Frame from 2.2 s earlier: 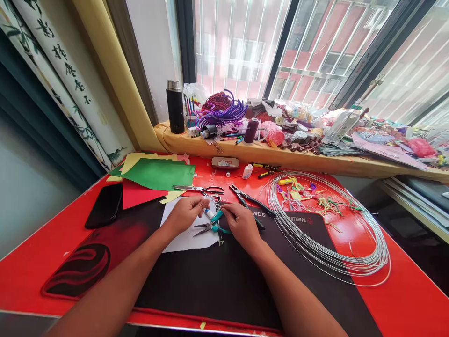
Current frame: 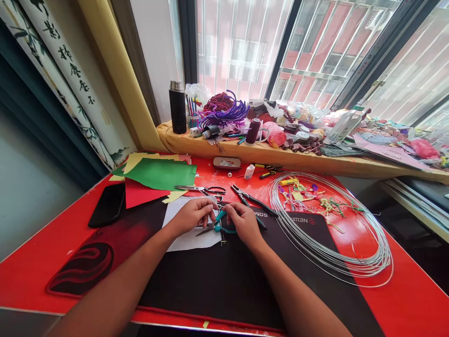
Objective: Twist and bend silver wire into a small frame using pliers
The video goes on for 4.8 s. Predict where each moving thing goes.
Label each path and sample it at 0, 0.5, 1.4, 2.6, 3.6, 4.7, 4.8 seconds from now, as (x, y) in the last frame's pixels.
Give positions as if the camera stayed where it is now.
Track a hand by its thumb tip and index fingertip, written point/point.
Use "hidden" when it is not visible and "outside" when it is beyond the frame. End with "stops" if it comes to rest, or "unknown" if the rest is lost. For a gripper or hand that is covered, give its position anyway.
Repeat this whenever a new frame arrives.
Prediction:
teal-handled needle-nose pliers: (217, 225) (215, 225) (216, 214) (224, 212) (212, 221) stops
short twisted silver wire piece: (218, 206) (200, 193) (197, 190) (207, 191) (203, 191) (205, 196) (205, 197)
left hand: (217, 207)/(217, 211) (203, 191)/(204, 195) (199, 187)/(201, 192) (206, 190)/(209, 194) (203, 192)/(199, 203) (207, 198)/(200, 208) (207, 198)/(200, 208)
right hand: (225, 205)/(222, 212) (208, 230)/(209, 214) (217, 218)/(215, 212) (215, 217)/(215, 208) (213, 216)/(203, 229) (212, 216)/(207, 230) (212, 216)/(207, 231)

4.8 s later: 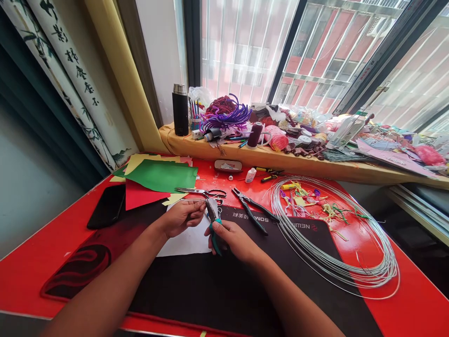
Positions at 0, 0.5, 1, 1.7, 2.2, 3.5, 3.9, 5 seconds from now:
teal-handled needle-nose pliers: (215, 225) (218, 224) (218, 223) (220, 218) stops
left hand: (207, 202)/(200, 212) (208, 200)/(204, 210) (210, 199)/(205, 210) (207, 195)/(203, 206) (207, 193)/(208, 201) (208, 195)/(207, 202) (210, 197)/(209, 206) (210, 201)/(205, 210)
right hand: (212, 221)/(206, 236) (211, 222)/(213, 236) (210, 226)/(218, 236) (211, 221)/(213, 231) (213, 219)/(216, 229) (217, 219)/(222, 211) (217, 219)/(222, 213) (217, 224)/(222, 219)

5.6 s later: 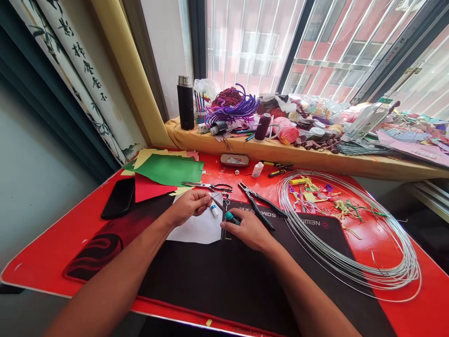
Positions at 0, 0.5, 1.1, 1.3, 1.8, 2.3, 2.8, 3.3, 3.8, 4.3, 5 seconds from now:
short twisted silver wire piece: (211, 197) (211, 195) (213, 196) (213, 195) (212, 196) (212, 196) (213, 195) (211, 188) (211, 186) (212, 192) (211, 193)
left hand: (214, 197)/(208, 206) (215, 195)/(210, 206) (216, 196)/(215, 205) (216, 195)/(215, 204) (217, 195)/(212, 205) (216, 197)/(208, 206) (217, 197)/(211, 205) (214, 192)/(212, 197) (211, 190)/(211, 195) (214, 193)/(211, 199) (213, 194)/(210, 201)
right hand: (221, 223)/(229, 225) (222, 221)/(230, 224) (225, 220)/(229, 218) (225, 220)/(230, 219) (225, 221)/(232, 224) (224, 224)/(231, 225) (222, 224)/(232, 226) (225, 213)/(227, 215) (223, 215)/(226, 217) (220, 220)/(226, 222) (218, 221)/(227, 226)

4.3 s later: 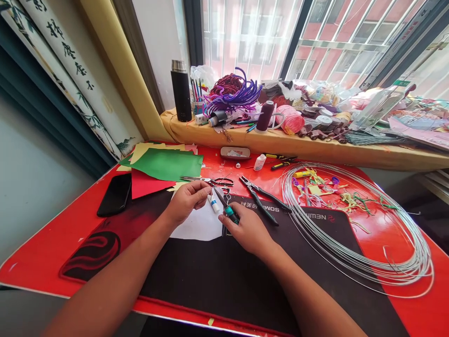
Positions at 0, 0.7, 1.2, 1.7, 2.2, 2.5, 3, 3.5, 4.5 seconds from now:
teal-handled needle-nose pliers: (229, 211) (226, 212) (227, 213) (227, 213) (227, 213) (227, 212) (226, 213) (226, 212) (220, 223)
short twisted silver wire piece: (212, 187) (211, 188) (211, 189) (211, 189) (211, 189) (210, 189) (210, 189) (210, 189) (204, 192)
right hand: (220, 216)/(227, 218) (219, 217)/(228, 222) (219, 218)/(227, 223) (219, 218)/(228, 223) (220, 218)/(229, 223) (220, 217)/(228, 224) (219, 217)/(227, 222) (219, 217)/(227, 224) (206, 229)/(217, 241)

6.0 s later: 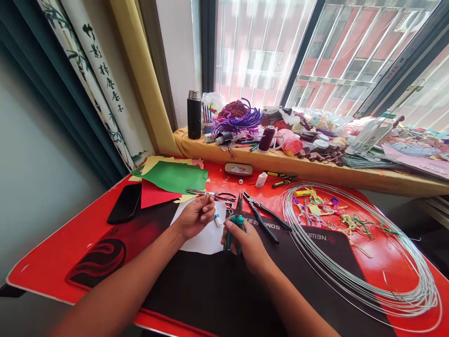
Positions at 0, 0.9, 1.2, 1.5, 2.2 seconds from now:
teal-handled needle-nose pliers: (236, 220) (254, 213) (254, 215) (252, 217) (252, 212)
short twisted silver wire piece: (210, 198) (217, 218) (220, 240) (213, 240) (213, 240)
left hand: (212, 196)/(212, 201) (223, 215)/(217, 219) (221, 228)/(210, 236) (203, 137)/(191, 125) (201, 115)/(190, 110)
right hand: (225, 220)/(225, 223) (244, 208)/(244, 213) (244, 208)/(245, 216) (242, 209)/(241, 215) (243, 207)/(240, 214)

